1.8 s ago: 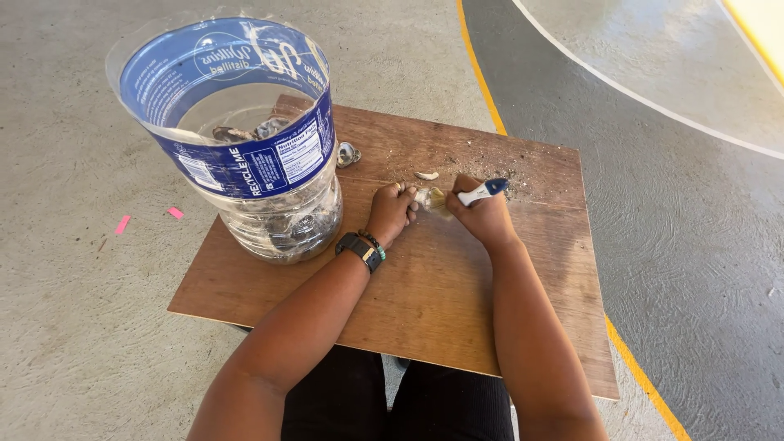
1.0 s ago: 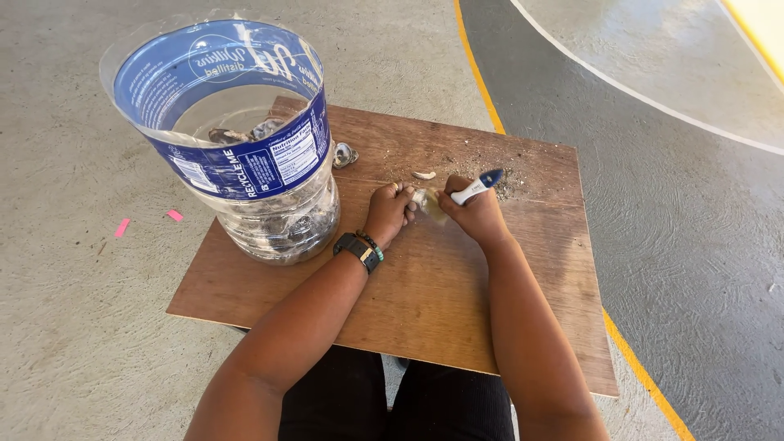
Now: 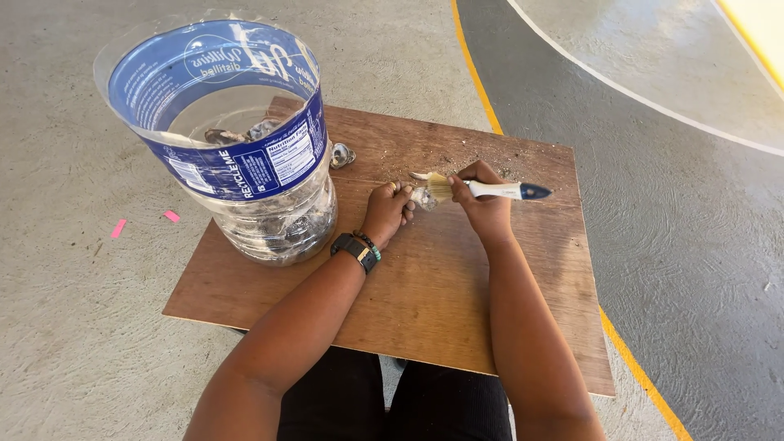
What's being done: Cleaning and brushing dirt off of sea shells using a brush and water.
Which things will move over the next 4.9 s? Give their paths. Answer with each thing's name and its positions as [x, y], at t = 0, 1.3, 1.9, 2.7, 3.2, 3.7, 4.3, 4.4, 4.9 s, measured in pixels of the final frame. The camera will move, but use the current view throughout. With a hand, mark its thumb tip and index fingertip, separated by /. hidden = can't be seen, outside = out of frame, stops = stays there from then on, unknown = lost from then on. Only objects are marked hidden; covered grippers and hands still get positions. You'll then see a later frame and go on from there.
paintbrush with white and blue handle: [485, 189] [521, 173] [511, 186] [467, 196] [485, 196] [496, 195] [469, 205] [484, 198] [494, 195]
mottled white and grey sea shell: [421, 197] [434, 184] [426, 182] [418, 205] [423, 198] [426, 197] [418, 202] [425, 198] [426, 200]
left hand: [410, 187]/[416, 191] [423, 196]/[418, 182] [420, 173]/[416, 174] [415, 188]/[420, 197] stops
right hand: [449, 180]/[454, 185] [498, 155]/[496, 170] [485, 163]/[486, 177] [440, 188]/[449, 190] [455, 187]/[464, 190] [465, 182]/[473, 185] [440, 201]/[449, 201] [457, 190]/[467, 194] [460, 184]/[472, 189]

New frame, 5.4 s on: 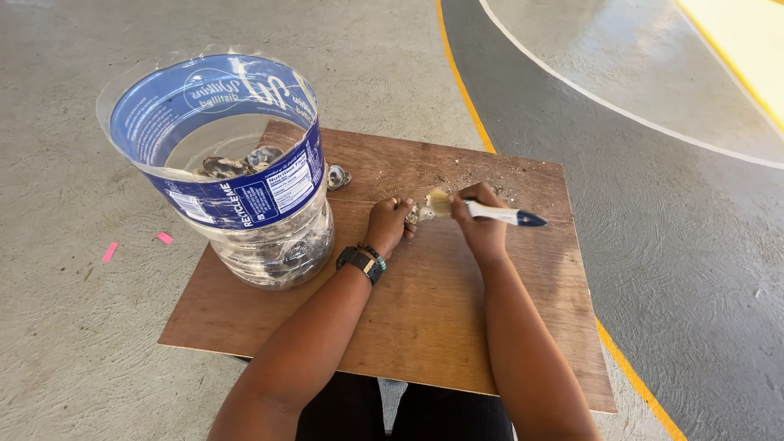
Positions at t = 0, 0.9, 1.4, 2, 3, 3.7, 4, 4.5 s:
paintbrush with white and blue handle: [483, 211] [458, 212] [454, 219] [468, 215] [461, 217] [462, 215] [448, 225] [460, 217]
left hand: [411, 200]/[415, 210] [413, 219]/[417, 203] [415, 218]/[413, 200] [411, 215]/[411, 197] stops
right hand: [454, 195]/[461, 199] [433, 207]/[441, 210] [426, 214]/[437, 213] [444, 201]/[457, 211] [434, 204]/[446, 207] [427, 217]/[435, 216] [418, 228]/[427, 228] [431, 216]/[440, 218]

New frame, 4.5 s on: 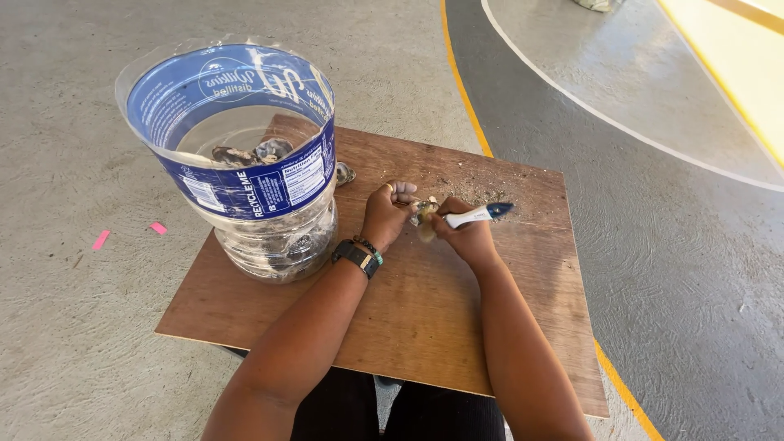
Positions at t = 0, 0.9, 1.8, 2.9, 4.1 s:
paintbrush with white and blue handle: [462, 218] [462, 220] [471, 216] [488, 206] [473, 211]
left hand: [414, 208]/[414, 190] [415, 205]/[413, 190] [416, 204]/[415, 186] [424, 217]/[423, 207] [417, 197]/[415, 197]
right hand: [434, 215]/[443, 218] [428, 224]/[436, 227] [436, 219]/[439, 217] [458, 192]/[464, 197] [446, 206]/[456, 212]

